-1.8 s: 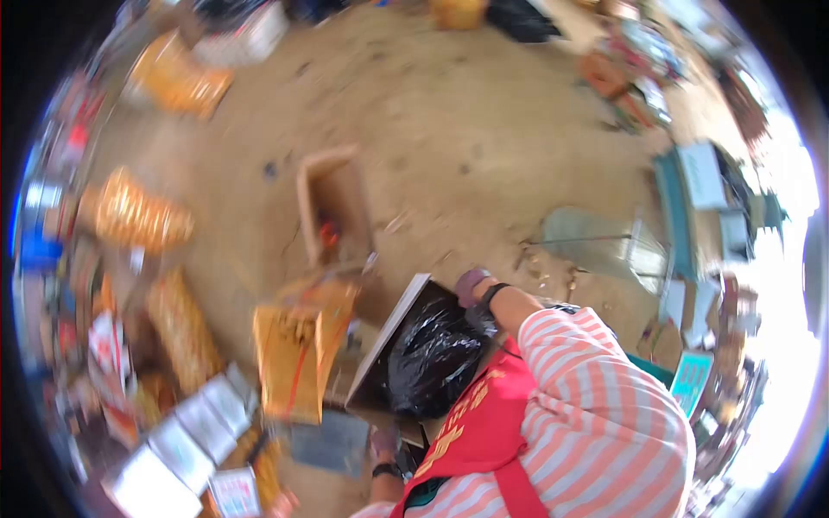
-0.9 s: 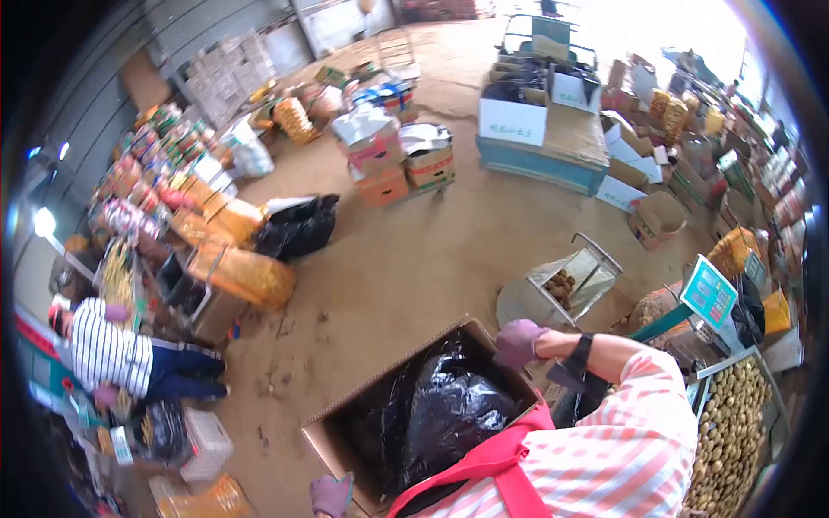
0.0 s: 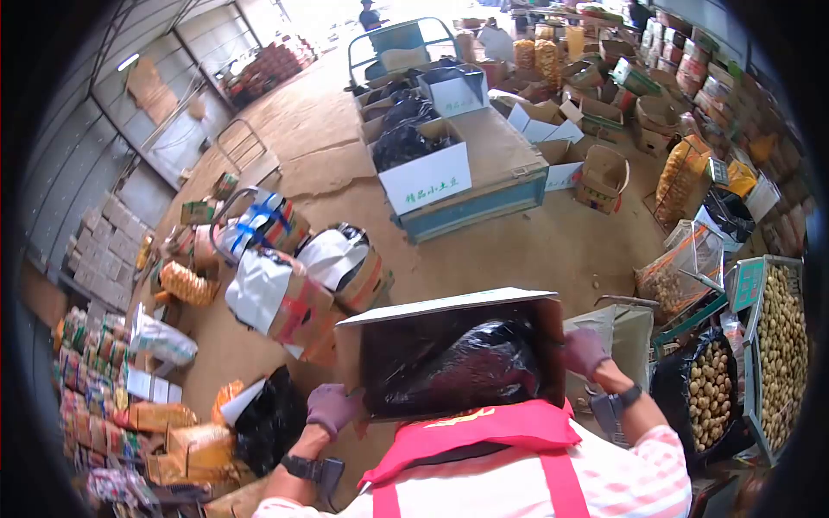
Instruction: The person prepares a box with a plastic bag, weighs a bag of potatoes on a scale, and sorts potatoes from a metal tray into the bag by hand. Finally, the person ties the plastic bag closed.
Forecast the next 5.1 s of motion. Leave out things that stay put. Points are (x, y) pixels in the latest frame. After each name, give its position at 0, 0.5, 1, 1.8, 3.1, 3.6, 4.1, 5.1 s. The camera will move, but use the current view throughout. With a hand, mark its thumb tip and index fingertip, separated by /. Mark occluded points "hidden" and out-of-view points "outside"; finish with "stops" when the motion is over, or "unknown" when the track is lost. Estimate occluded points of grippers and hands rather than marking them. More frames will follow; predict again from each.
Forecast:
white cardboard box with a filled black bag: (451, 355) (522, 219) (546, 155) (475, 84) (471, 92) hidden hidden hidden
left hand: (364, 391)/(346, 397) (458, 220)/(441, 228) (500, 145)/(493, 149) (442, 91)/(434, 96) (460, 105)/(454, 100) unknown
right hand: (549, 347)/(564, 346) (590, 244)/(605, 256) (606, 192)/(619, 198) (507, 81)/(515, 84) (566, 241)/(568, 253) unknown

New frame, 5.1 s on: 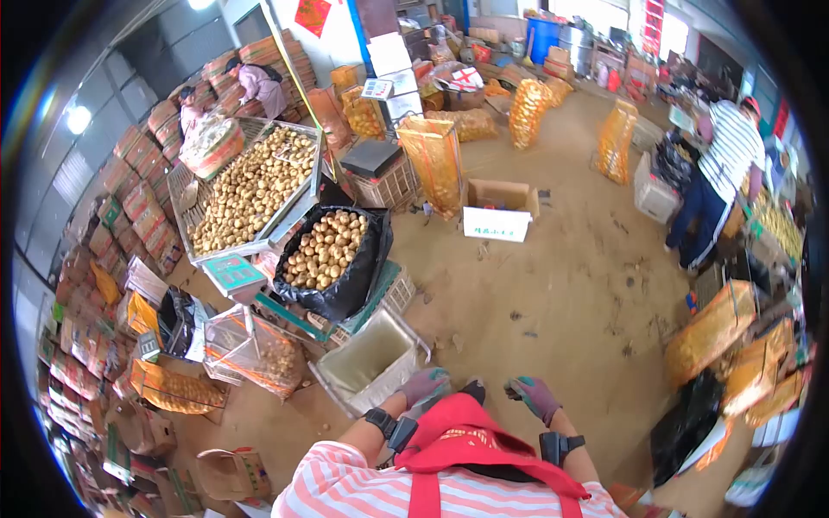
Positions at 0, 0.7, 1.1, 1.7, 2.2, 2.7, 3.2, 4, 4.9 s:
empty white cardboard box: (387, 53) (387, 53) (387, 53) (387, 53) (384, 56) (379, 36) (334, 40) (347, 128) (365, 139)
left hand: (446, 378)/(443, 376) (439, 201)/(433, 208) (380, 170)/(377, 175) (322, 111)/(313, 115) (311, 116)/(306, 119) (313, 117)/(306, 118) (314, 116)/(307, 118) (309, 151)/(305, 155) (360, 157)/(359, 163)
right hand: (512, 383)/(508, 387) (573, 300)/(573, 304) (469, 140)/(471, 144) (388, 49)/(391, 55) (380, 45)/(385, 35) (377, 17)/(383, 13) (329, 15)/(332, 11) (366, 126)/(366, 124) (412, 148)/(418, 142)

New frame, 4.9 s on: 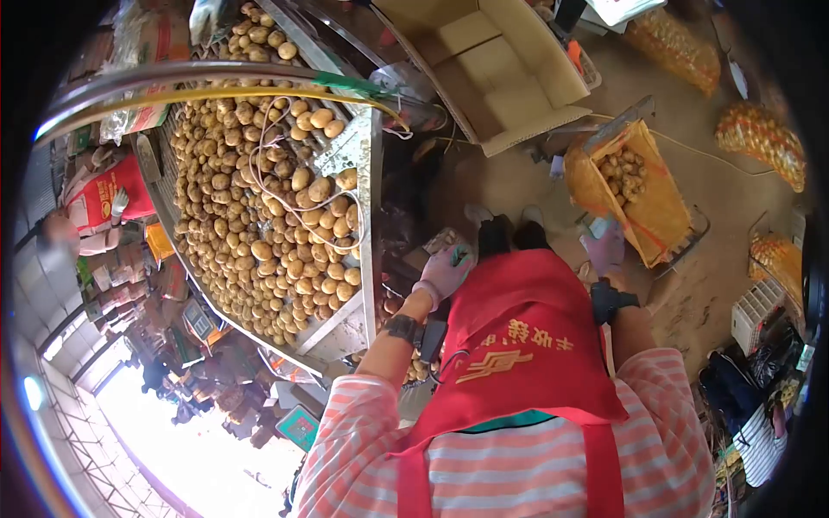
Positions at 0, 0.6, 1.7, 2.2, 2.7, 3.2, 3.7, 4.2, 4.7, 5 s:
black plastic bag: hidden (399, 206) (397, 178) (400, 184) (459, 259) (498, 171) (412, 37) (393, 23) (436, 22) (386, 42)
left hand: (469, 258)/(464, 248) (451, 217)/(444, 216) (383, 178)/(385, 184) (387, 191)/(381, 189) (523, 336)/(533, 321) (492, 281)/(476, 281) (336, 128)/(330, 105) (313, 27)/(361, 27) (426, 49)/(421, 52) (458, 71)/(455, 68)
right hand: (589, 230)/(611, 211) (580, 214)/(583, 202) (530, 224)/(529, 216) (545, 226)/(544, 218) (526, 263)/(530, 254) (550, 106)/(523, 100) (509, 35)/(521, 44) (502, 43)/(492, 37) outside (460, 26)/(463, 38)

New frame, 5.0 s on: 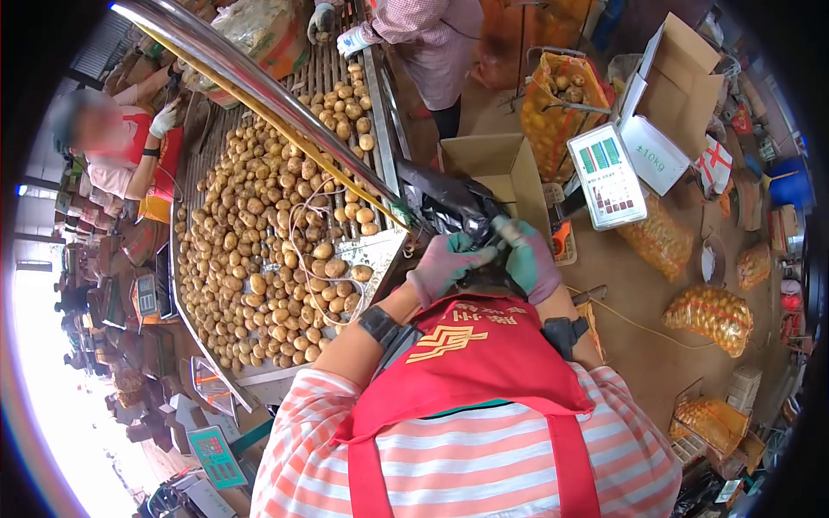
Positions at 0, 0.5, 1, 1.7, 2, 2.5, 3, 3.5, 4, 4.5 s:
black plastic bag: (456, 214) (483, 229) (499, 240) (505, 259) (498, 254) (511, 240) (521, 228) (497, 194) (488, 171) (492, 188)
left hand: (485, 253)/(484, 249) (425, 235)/(436, 232) (417, 236)/(445, 231) (387, 264)/(411, 263) (394, 273)/(403, 292) (471, 261)/(445, 219) (442, 199)/(437, 193) (420, 163)/(410, 172) (415, 151)/(413, 163) (428, 204)/(424, 198)
right hand: (501, 226)/(497, 232) (559, 210)/(546, 201) (573, 214)/(565, 209) (602, 251)/(599, 245) (537, 267)/(542, 239) (503, 216)/(498, 222) (568, 235)/(571, 225) (545, 195)/(544, 195) (535, 144)/(535, 157) (535, 211)/(544, 213)

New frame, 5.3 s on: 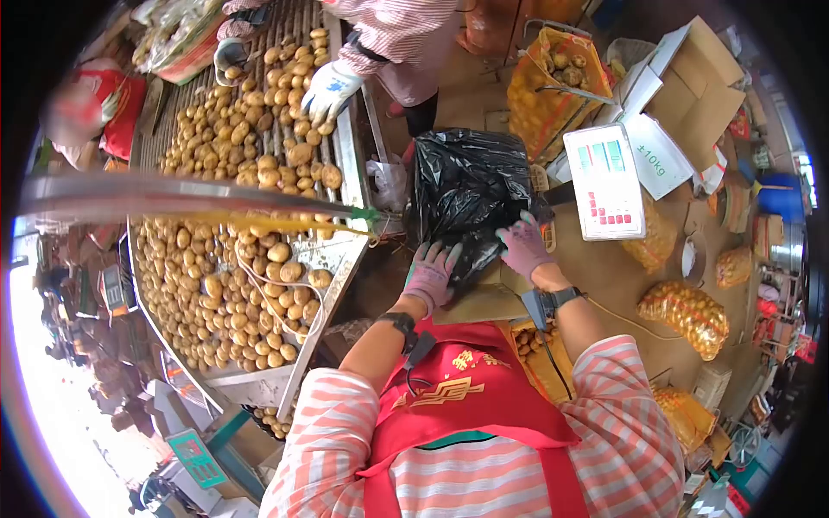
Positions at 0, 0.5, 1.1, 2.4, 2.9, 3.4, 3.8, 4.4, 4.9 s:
black plastic bag: (470, 201) (477, 229) (479, 214) (462, 198) stops
pale pink cord loop: (266, 272) (266, 272) (266, 272) (263, 278) (283, 324) (481, 310) (514, 210) (482, 165) (474, 219)
left hand: (455, 288)/(452, 246) (416, 323)/(411, 312) (420, 317)/(414, 305) (287, 340)/(281, 333) (398, 421)/(403, 389) (383, 337)/(388, 304) (448, 208)/(443, 205) (428, 123)/(418, 122) (409, 182)/(407, 187)
right hand: (504, 251)/(500, 227) (503, 329)/(513, 308) (507, 303)/(517, 299) (435, 300)/(434, 294) (403, 446)/(362, 383) (644, 260)/(635, 244) (603, 198)/(589, 194) (540, 142)/(544, 138) (527, 171)/(531, 172)

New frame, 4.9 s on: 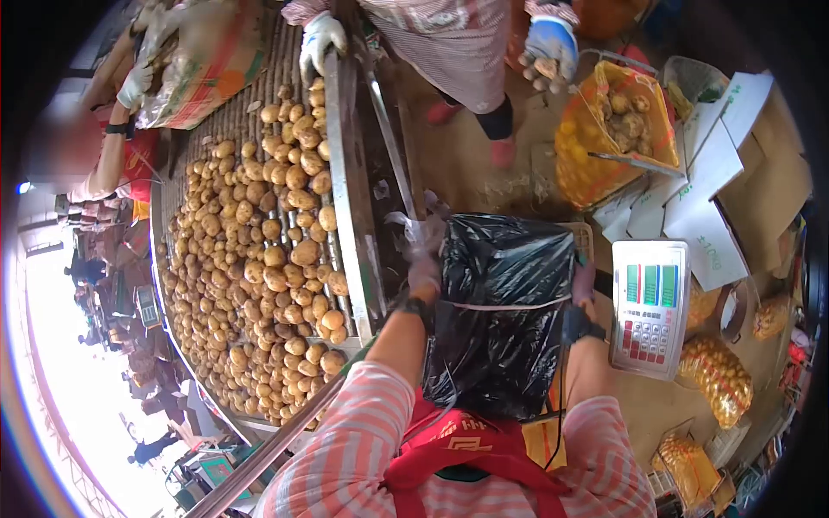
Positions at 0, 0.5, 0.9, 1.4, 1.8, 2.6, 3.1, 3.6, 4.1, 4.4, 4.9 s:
pale pink cord loop: (503, 304) (488, 397) (482, 376) hidden hidden hidden hidden hidden hidden hidden hidden
small yellow potato: hidden hidden hidden hidden hidden hidden (330, 385) (335, 413) (346, 424) (358, 432) (347, 437)
left hand: (434, 263)/(432, 265) (425, 389)/(423, 386) (432, 383)/(429, 375) (426, 353)/(425, 355) (389, 412)/(395, 406) (295, 405)/(290, 386) (313, 377)/(307, 352) (305, 411)/(302, 387) (289, 334)/(277, 315) (302, 345)/(293, 326) (280, 335)/(271, 308)
right hand: (569, 256)/(573, 255) (537, 382)/(537, 376) (527, 375)/(528, 366) (549, 341)/(556, 338) (506, 386)/(503, 380) (322, 392)/(323, 377) (333, 403)/(338, 396) (327, 405)/(327, 397) (335, 410)/(336, 404) (349, 419)/(349, 407) (333, 420)/(331, 408)

